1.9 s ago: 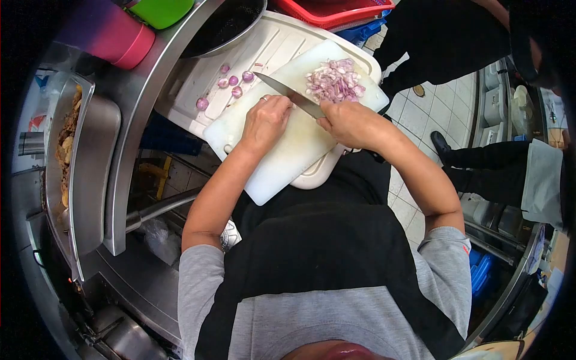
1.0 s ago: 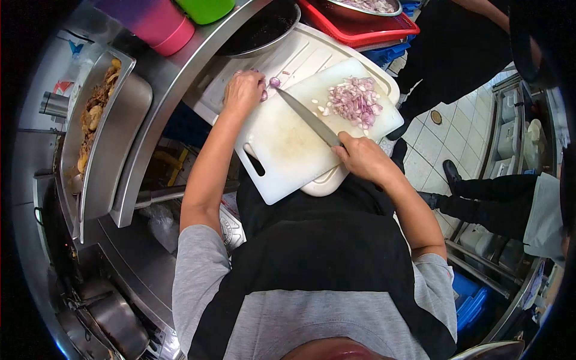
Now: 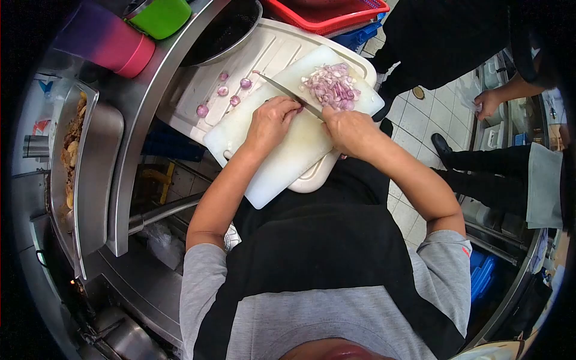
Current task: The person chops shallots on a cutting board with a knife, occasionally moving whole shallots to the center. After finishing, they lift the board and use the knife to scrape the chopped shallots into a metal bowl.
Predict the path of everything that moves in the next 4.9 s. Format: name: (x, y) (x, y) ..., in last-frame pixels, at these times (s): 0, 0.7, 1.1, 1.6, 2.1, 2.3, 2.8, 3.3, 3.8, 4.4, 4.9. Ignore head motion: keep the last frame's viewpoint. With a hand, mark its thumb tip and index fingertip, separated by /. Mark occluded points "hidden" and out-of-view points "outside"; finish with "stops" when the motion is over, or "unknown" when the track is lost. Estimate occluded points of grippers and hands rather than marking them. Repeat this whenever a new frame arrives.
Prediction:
left hand: (294, 113)/(298, 105) (294, 113)/(295, 107) (295, 113)/(295, 108) (295, 113)/(294, 109) (294, 113)/(293, 109) (294, 113)/(292, 110) (292, 113)/(290, 109) (293, 111)/(292, 107) (292, 117)/(296, 111) (292, 120)/(292, 116) (294, 116)/(292, 114)
right hand: (324, 124)/(334, 119) (320, 125)/(329, 119) (318, 123)/(327, 118) (321, 124)/(331, 119) (318, 126)/(328, 119) stops

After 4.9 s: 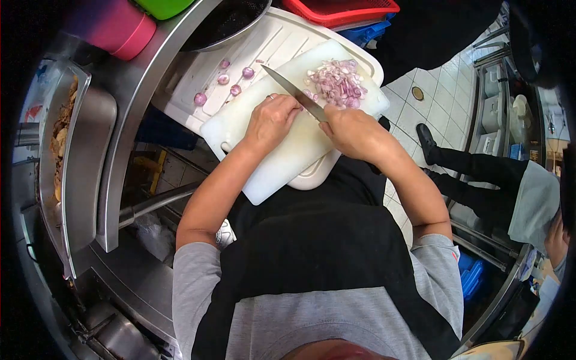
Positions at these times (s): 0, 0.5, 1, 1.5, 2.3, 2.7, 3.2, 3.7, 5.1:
kitchen knife: (302, 98) (296, 96) (307, 95) (304, 97) (296, 92) (299, 119) (324, 91) (310, 100) (302, 92)
peeled purple shallot: (225, 64) (225, 64) (225, 64) (225, 64) (225, 64) (225, 64) (225, 54) (300, 103) (301, 103)
left hand: (298, 110)/(296, 107) (295, 110)/(295, 105) (291, 104)/(292, 98) (294, 105)/(294, 101) (291, 106)/(290, 103) (232, 80)/(235, 70) (224, 61)/(226, 54) (294, 105)/(300, 96) (296, 104)/(301, 99)
right hand: (323, 124)/(334, 121) (318, 124)/(330, 121) (329, 125)/(341, 122) (326, 127)/(337, 124) (317, 117)/(326, 116) (327, 151)/(337, 145) (343, 119)/(350, 117) (335, 132)/(346, 128) (324, 124)/(334, 120)

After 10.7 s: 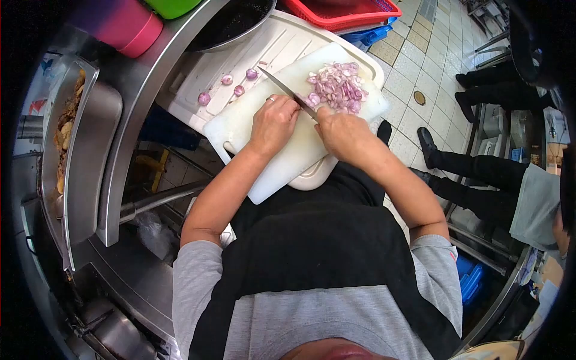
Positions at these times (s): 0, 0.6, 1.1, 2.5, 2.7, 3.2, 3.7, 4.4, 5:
peeled purple shallot: (239, 91) (239, 91) (242, 88) (301, 101) stops
left hand: (296, 111)/(295, 109) (288, 104)/(289, 100) (239, 92)/(243, 86) (299, 103)/(300, 98) stops
right hand: (318, 125)/(329, 120) (318, 115)/(327, 111) (326, 129)/(336, 124) (328, 119)/(337, 113) (324, 115)/(333, 111) (329, 118)/(339, 113) (320, 118)/(330, 113) stops

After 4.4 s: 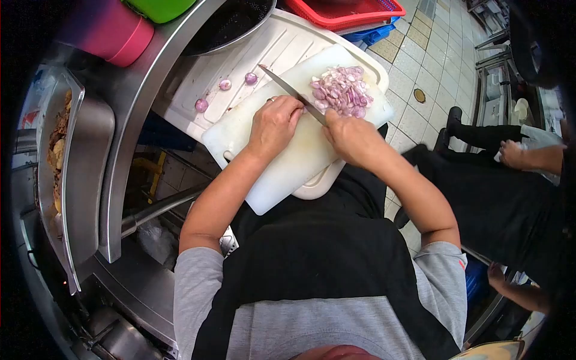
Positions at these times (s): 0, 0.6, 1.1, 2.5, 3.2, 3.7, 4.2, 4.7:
kitchen knife: (301, 98) (302, 95) (306, 100) (312, 109) (301, 121) (309, 100) (302, 103) (300, 100)
peeled purple shallot: (225, 85) (225, 85) (225, 85) (225, 85) (225, 85) (226, 84) (299, 113) (301, 114)
left hand: (301, 111)/(299, 107) (302, 110)/(300, 107) (304, 114)/(305, 110) (301, 118)/(303, 114) (209, 116)/(211, 108) (225, 87)/(228, 78) (296, 121)/(299, 113) (299, 118)/(301, 112)
right hand: (325, 129)/(336, 124) (326, 125)/(335, 120) (329, 131)/(340, 126) (334, 139)/(346, 133) (333, 146)/(343, 142) (330, 135)/(341, 131) (328, 134)/(338, 130) (322, 129)/(333, 125)

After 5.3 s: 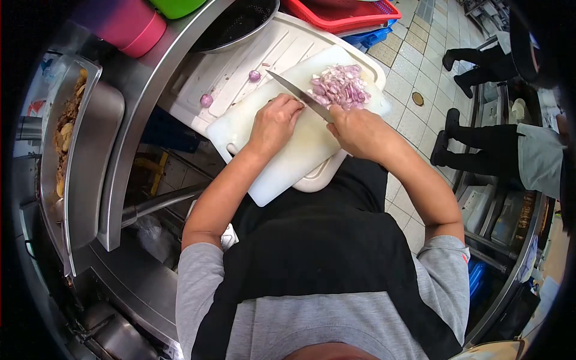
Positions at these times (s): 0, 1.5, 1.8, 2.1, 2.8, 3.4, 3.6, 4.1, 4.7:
right hand: (330, 126)/(342, 121) (328, 121)/(338, 115) (322, 120)/(332, 117) (319, 124)/(330, 122) (327, 119)/(333, 116) (330, 134)/(338, 128) (328, 131)/(339, 125) stops

